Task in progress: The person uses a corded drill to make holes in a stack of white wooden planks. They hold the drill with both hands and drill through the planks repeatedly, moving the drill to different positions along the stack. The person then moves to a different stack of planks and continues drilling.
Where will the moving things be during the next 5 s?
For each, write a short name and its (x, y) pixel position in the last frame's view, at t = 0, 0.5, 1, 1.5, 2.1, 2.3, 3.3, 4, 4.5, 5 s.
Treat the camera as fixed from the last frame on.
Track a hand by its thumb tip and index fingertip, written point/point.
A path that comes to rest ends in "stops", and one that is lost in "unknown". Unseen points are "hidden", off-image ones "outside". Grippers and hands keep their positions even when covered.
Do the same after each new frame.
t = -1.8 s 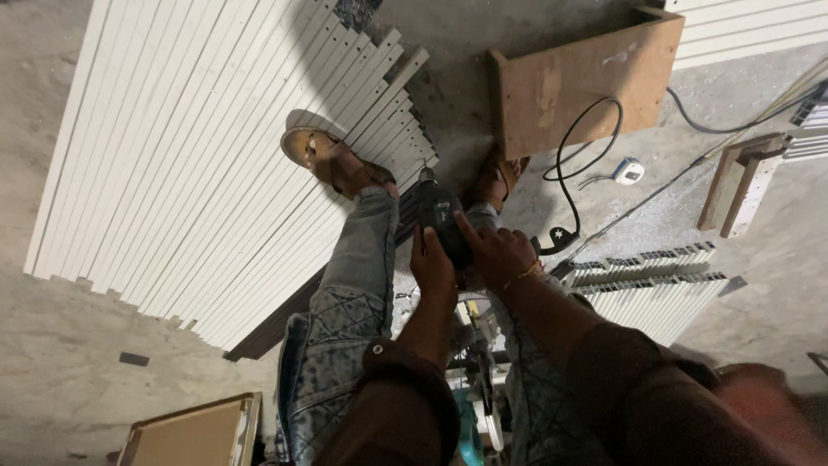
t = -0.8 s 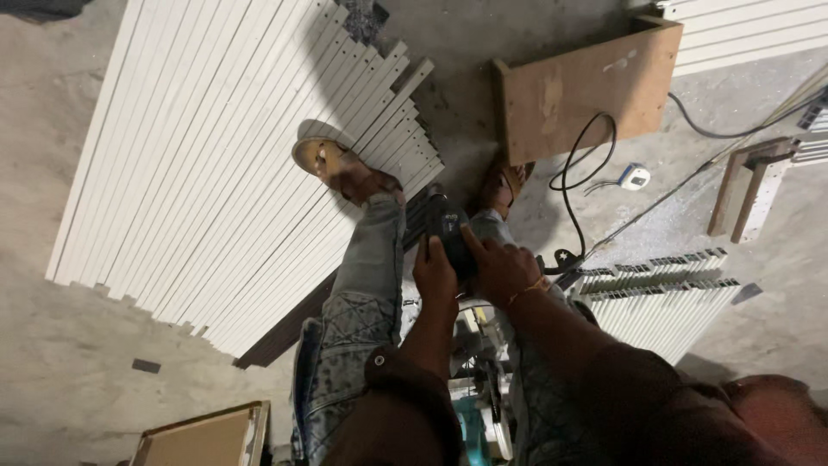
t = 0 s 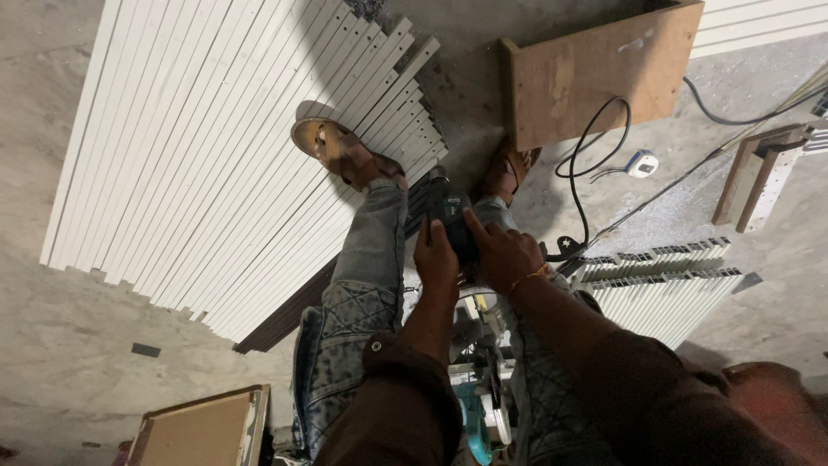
dark teal corded drill: (448, 217) (462, 240) (455, 230) (448, 218) (447, 217) (447, 217) (450, 219) (465, 284) (433, 279) (430, 278)
black power cord: (577, 168) (596, 181) (584, 178) (573, 173) (571, 173) (572, 172) (579, 168) (596, 221) (553, 222) (520, 231)
left hand: (434, 222)/(427, 216) (446, 239)/(443, 227) (440, 233)/(437, 224) (435, 219)/(428, 209) (433, 221)/(429, 214) (433, 219)/(429, 206) (433, 228)/(430, 219) (450, 285)/(447, 272) (424, 278)/(417, 268) (424, 281)/(415, 271)
right hand: (470, 265)/(467, 208) (492, 276)/(482, 227) (487, 270)/(475, 223) (477, 262)/(467, 209) (482, 253)/(465, 207) (482, 248)/(466, 207) (490, 254)/(472, 216) (497, 322)/(482, 279) (457, 318)/(447, 277) (454, 322)/(443, 276)

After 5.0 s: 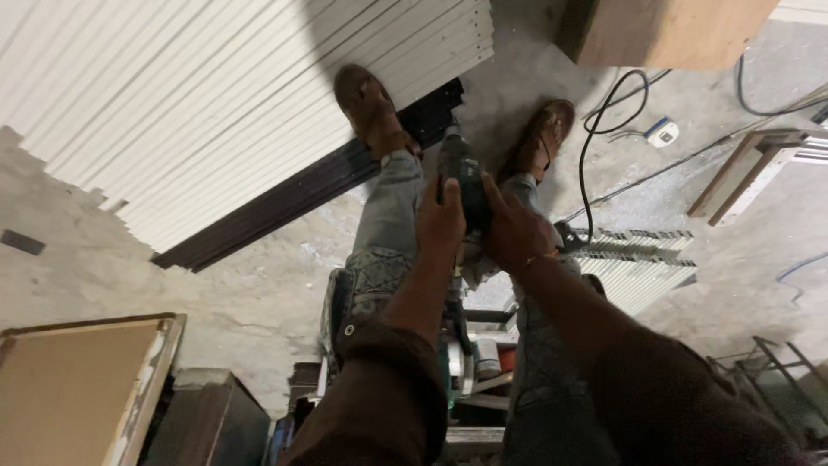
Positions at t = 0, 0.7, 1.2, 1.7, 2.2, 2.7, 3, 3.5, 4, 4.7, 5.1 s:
dark teal corded drill: (462, 179) (614, 153) (618, 151) (611, 155) (509, 173) (466, 156) (466, 149) (467, 143) (467, 140) (477, 132) (471, 134)
black power cord: (594, 132) (649, 94) (651, 97) (654, 100) (644, 164) (582, 85) (586, 75) (585, 70) (591, 94) (598, 85) (582, 90)
left hand: (452, 182)/(434, 176) (490, 98)/(435, 101) (515, 132)/(476, 106) (552, 175)/(539, 156) (494, 166)/(465, 163) (465, 161)/(437, 155) (464, 156)/(437, 149) (465, 146)/(438, 138) (445, 149)/(442, 140) (455, 135)/(450, 126) (456, 137)/(451, 135)
right hand: (486, 230)/(488, 172) (618, 196)/(642, 144) (622, 192)/(644, 146) (618, 200)/(640, 145) (524, 229)/(535, 173) (492, 208)/(489, 158) (488, 199)/(487, 149) (491, 196)/(487, 144) (490, 184)/(479, 130) (505, 163)/(495, 122) (509, 175)/(488, 133)

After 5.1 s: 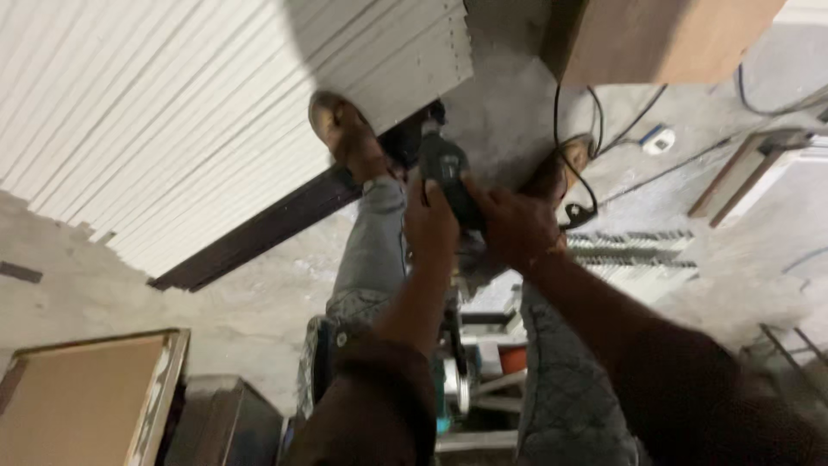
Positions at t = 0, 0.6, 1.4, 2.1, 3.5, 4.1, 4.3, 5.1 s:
dark teal corded drill: (446, 176) (445, 191) (448, 186) (452, 205) (448, 214) (438, 215) stops
black power cord: (559, 129) (559, 106) (556, 134) (564, 112) (556, 121) (538, 128) (540, 127) (531, 135)
left hand: (430, 181)/(427, 174) (433, 190)/(419, 183) (430, 189)/(422, 175) (433, 212)/(433, 215) (428, 217)/(426, 210) (419, 220)/(415, 208) stops
right hand: (487, 217)/(463, 177) (480, 238)/(466, 189) (480, 226)/(461, 183) (482, 250)/(468, 208) (481, 249)/(463, 214) (470, 251)/(451, 215) stops

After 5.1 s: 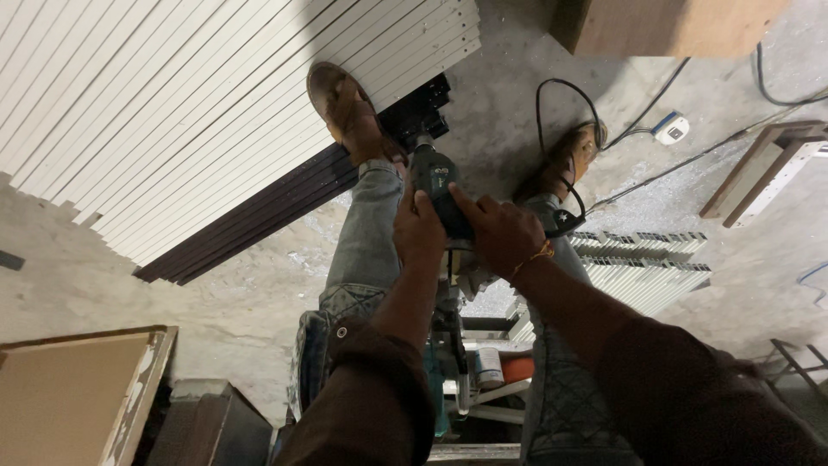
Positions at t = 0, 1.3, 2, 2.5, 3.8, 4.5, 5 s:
dark teal corded drill: (439, 189) (435, 188) (449, 192) (448, 182) (456, 194) (449, 190) (542, 306)
black power cord: (543, 93) (549, 82) (553, 91) (561, 72) (554, 86) (555, 81) (678, 257)
left hand: (419, 189)/(411, 177) (410, 189)/(416, 182) (428, 196)/(428, 196) (421, 185)/(423, 185) (435, 197)/(433, 193) (427, 186)/(435, 204) (512, 310)/(492, 284)
right hand: (472, 230)/(452, 186) (475, 220)/(447, 182) (484, 228)/(461, 189) (471, 217)/(460, 171) (485, 232)/(472, 189) (478, 232)/(470, 189) (594, 392)/(579, 312)

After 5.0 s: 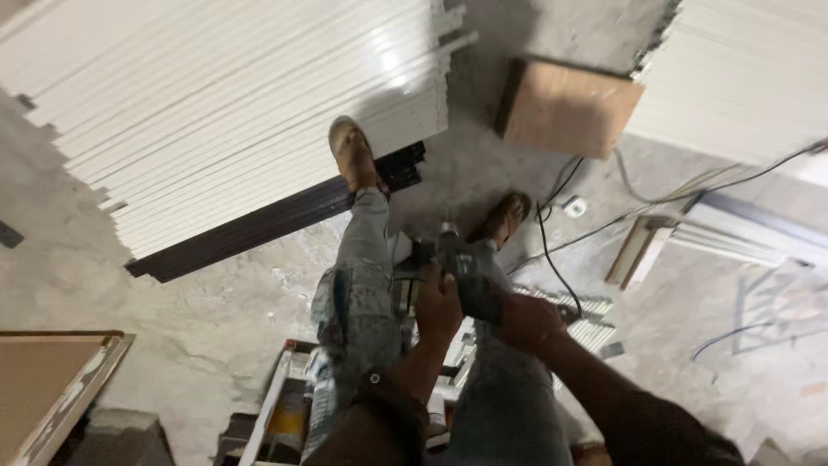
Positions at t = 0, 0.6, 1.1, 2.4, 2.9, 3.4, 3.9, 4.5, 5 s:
dark teal corded drill: (468, 276) (691, 440) outside hidden hidden hidden outside outside outside
black power cord: (545, 246) (637, 345) (647, 406) outside outside outside outside outside (313, 25)
left hand: (450, 277)/(439, 267) (296, 460)/(285, 431) outside outside outside outside outside outside outside
right hand: (495, 329)/(490, 278) outside/(697, 438) outside outside outside outside unknown

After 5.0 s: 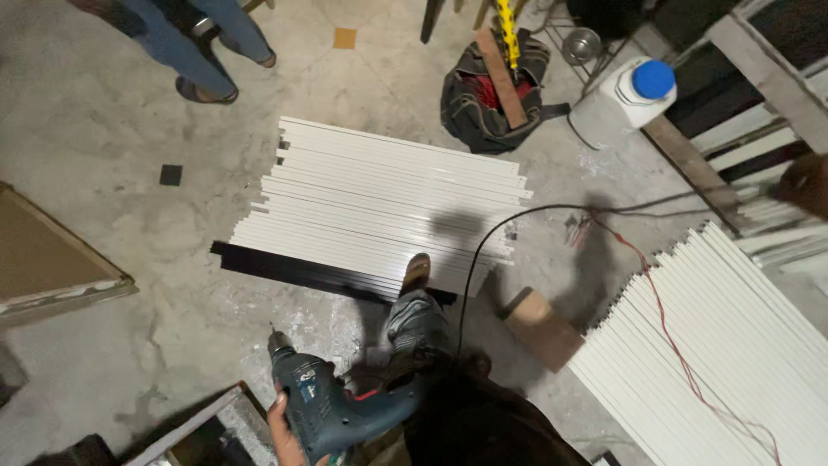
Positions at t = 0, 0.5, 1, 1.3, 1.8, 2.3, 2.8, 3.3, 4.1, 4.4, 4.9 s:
dark teal corded drill: (323, 405) (371, 372) outside outside outside (149, 405) (62, 342) (127, 271) (199, 274) (199, 277) (193, 273)
black power cord: (543, 207) (484, 263) (507, 299) (502, 327) (453, 286) (371, 246) (296, 255) (181, 166) (226, 201) (224, 203) (215, 206)
thin red extension wire: (666, 330) (602, 241) (608, 282) (603, 285) (547, 284) (440, 276) (378, 232) (563, 254) stops
left hand: (279, 395)/(310, 369) (336, 367)/(365, 353) outside/(405, 450) outside outside/(326, 465) (114, 408)/(152, 386) (34, 343)/(69, 327) (107, 266)/(127, 265) (199, 277)/(211, 283) (198, 279)/(211, 286) (198, 272)/(200, 284)
right hand: (738, 198)/(750, 209) (598, 360)/(602, 369) (619, 368)/(620, 368) (617, 379)/(626, 381) (552, 298)/(560, 295) (462, 270)/(483, 281) (340, 253)/(355, 257) (159, 260)/(171, 244) (197, 278)/(197, 263) (197, 281)/(197, 266) (191, 280)/(190, 263)

